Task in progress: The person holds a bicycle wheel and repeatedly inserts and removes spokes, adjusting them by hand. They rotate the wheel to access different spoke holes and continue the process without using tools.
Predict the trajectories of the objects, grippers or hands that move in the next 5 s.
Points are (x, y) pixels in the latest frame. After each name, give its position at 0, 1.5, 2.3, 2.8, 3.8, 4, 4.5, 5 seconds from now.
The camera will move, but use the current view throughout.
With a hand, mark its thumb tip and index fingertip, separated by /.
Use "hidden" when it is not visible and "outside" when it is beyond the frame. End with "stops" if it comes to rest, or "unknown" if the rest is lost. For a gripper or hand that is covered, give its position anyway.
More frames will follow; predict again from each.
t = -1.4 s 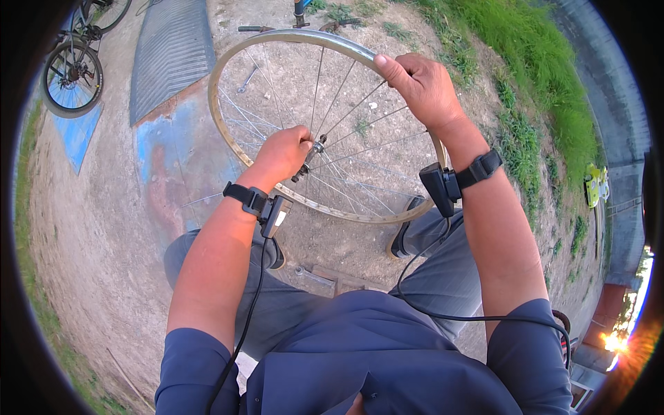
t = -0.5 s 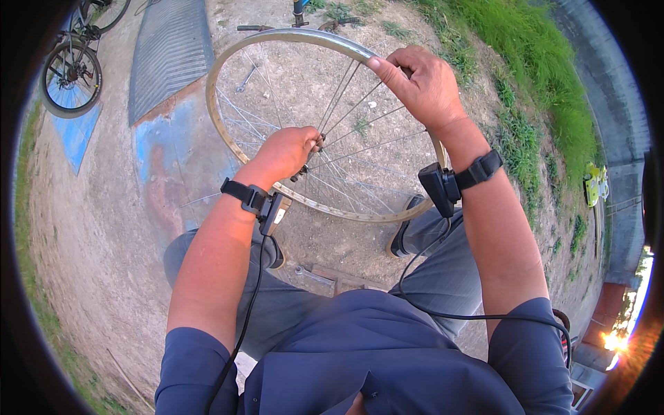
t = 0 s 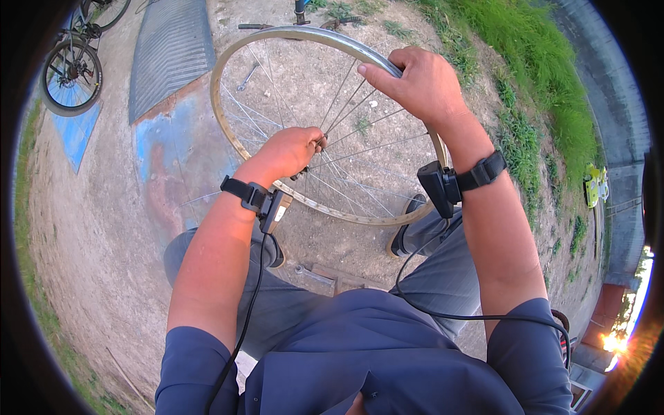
silver spoked bicycle wheel without tire: (329, 129) (371, 142) stops
left hand: (314, 144)/(319, 145) (327, 173)/(323, 169) (324, 181)/(329, 165) stops
right hand: (357, 73)/(396, 80) (436, 108)/(456, 136) stops

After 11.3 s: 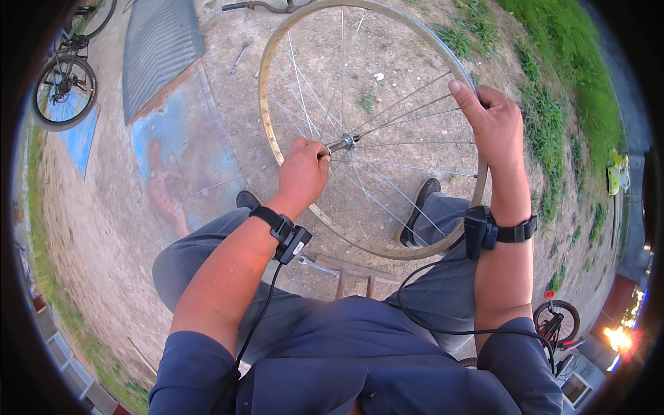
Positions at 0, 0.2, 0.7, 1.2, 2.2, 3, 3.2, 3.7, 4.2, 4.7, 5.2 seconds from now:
silver spoked bicycle wheel without tire: (369, 131) (370, 131) (371, 131) (371, 132) (379, 136) (379, 136) (378, 135) (378, 134) (383, 134) (379, 134) (378, 136)
left hand: (326, 159)/(323, 156) (325, 158)/(321, 155) (323, 159)/(319, 159) (326, 158)/(322, 155) (345, 151)/(339, 151) (341, 151)/(337, 150) (340, 151)/(336, 151) (341, 151)/(333, 151) (373, 130)/(364, 131) (419, 117)/(422, 114) (395, 118)/(398, 114)
right hand: (448, 83)/(479, 122) (448, 85)/(479, 124) (450, 82)/(477, 122) (452, 81)/(471, 118) (455, 85)/(468, 123) (454, 85)/(466, 123) (458, 83)/(464, 119) (454, 92)/(465, 122) (450, 92)/(465, 123) (445, 95)/(459, 120) (442, 93)/(434, 124)

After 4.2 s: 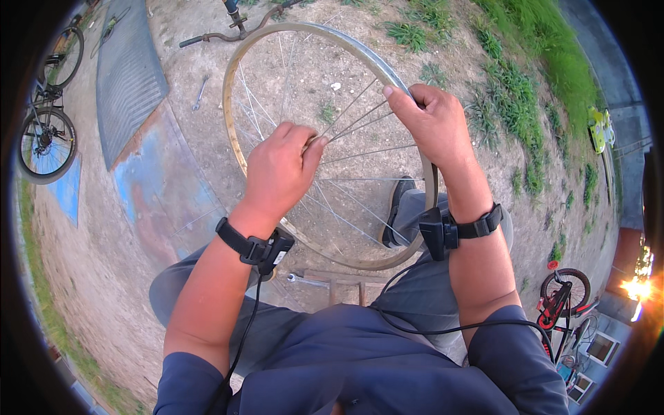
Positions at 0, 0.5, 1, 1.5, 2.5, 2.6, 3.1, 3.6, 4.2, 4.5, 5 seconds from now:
silver spoked bicycle wheel without tire: (329, 147) (321, 149) (317, 152) (299, 167) (278, 166) (280, 167) (282, 168) (277, 166) (276, 163) (276, 164) (257, 166)
thin metal spoke: (351, 105) (352, 97) (330, 108) (258, 132) (260, 141) (263, 140) (279, 147) (260, 128) (265, 127) (257, 122) (243, 114)
left hand: (320, 145)/(313, 147) (359, 123)/(361, 120) (332, 130)/(334, 126) (263, 113)/(265, 110) (261, 147)/(262, 128) (264, 151)/(267, 129) (276, 154)/(280, 135) (264, 135)/(267, 113) (262, 131)/(265, 116) (266, 135)/(272, 118) (249, 118)/(253, 110)
right hand: (385, 92)/(410, 119) (377, 97)/(402, 117) (370, 96)/(373, 127) (357, 131)/(371, 156) (361, 186)/(391, 197) (363, 192)/(396, 203) (314, 181)/(336, 145) (326, 167)/(340, 139) (334, 171)/(352, 141) (327, 168)/(346, 140) (311, 171)/(333, 139)

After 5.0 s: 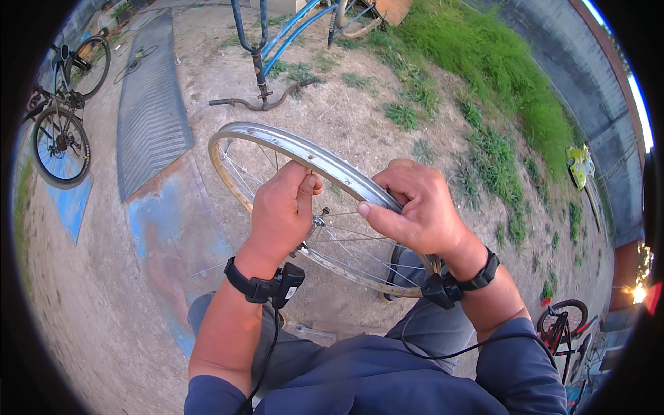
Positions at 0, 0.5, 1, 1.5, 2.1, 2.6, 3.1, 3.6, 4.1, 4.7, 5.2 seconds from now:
small metal spoke nipple: hidden hidden hidden hidden (386, 173) (336, 184) (338, 195) (326, 193) (332, 197) hidden hidden
left hand: (314, 179)/(317, 174) (307, 181)/(311, 180) (309, 185)/(311, 185) (312, 205)/(318, 201) (318, 209)/(323, 204) (326, 212)/(331, 202) (330, 211)/(335, 202) stops
right hand: (365, 212)/(376, 195) (363, 216)/(374, 202) (362, 218)/(374, 203) (366, 237)/(370, 216) (387, 182)/(360, 170) (343, 179)/(322, 176) (348, 183)/(329, 183) (335, 197)/(327, 188) (342, 201)/(329, 191) stops

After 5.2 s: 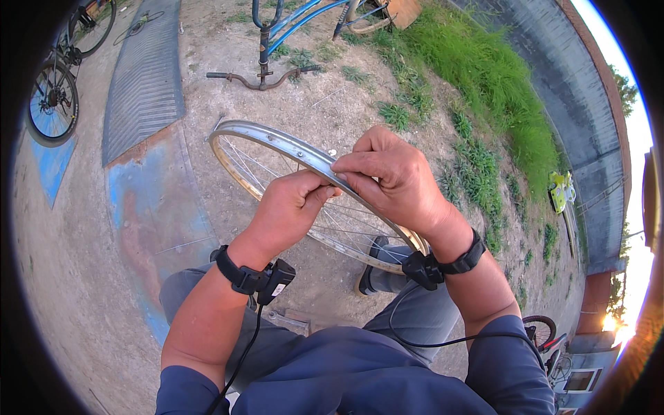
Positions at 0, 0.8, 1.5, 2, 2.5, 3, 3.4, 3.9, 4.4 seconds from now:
right hand: (348, 180)/(337, 167) (354, 178)/(344, 167) (352, 176)/(346, 169) (357, 175)/(349, 169) (355, 169)/(351, 160) (354, 171)/(347, 162) stops

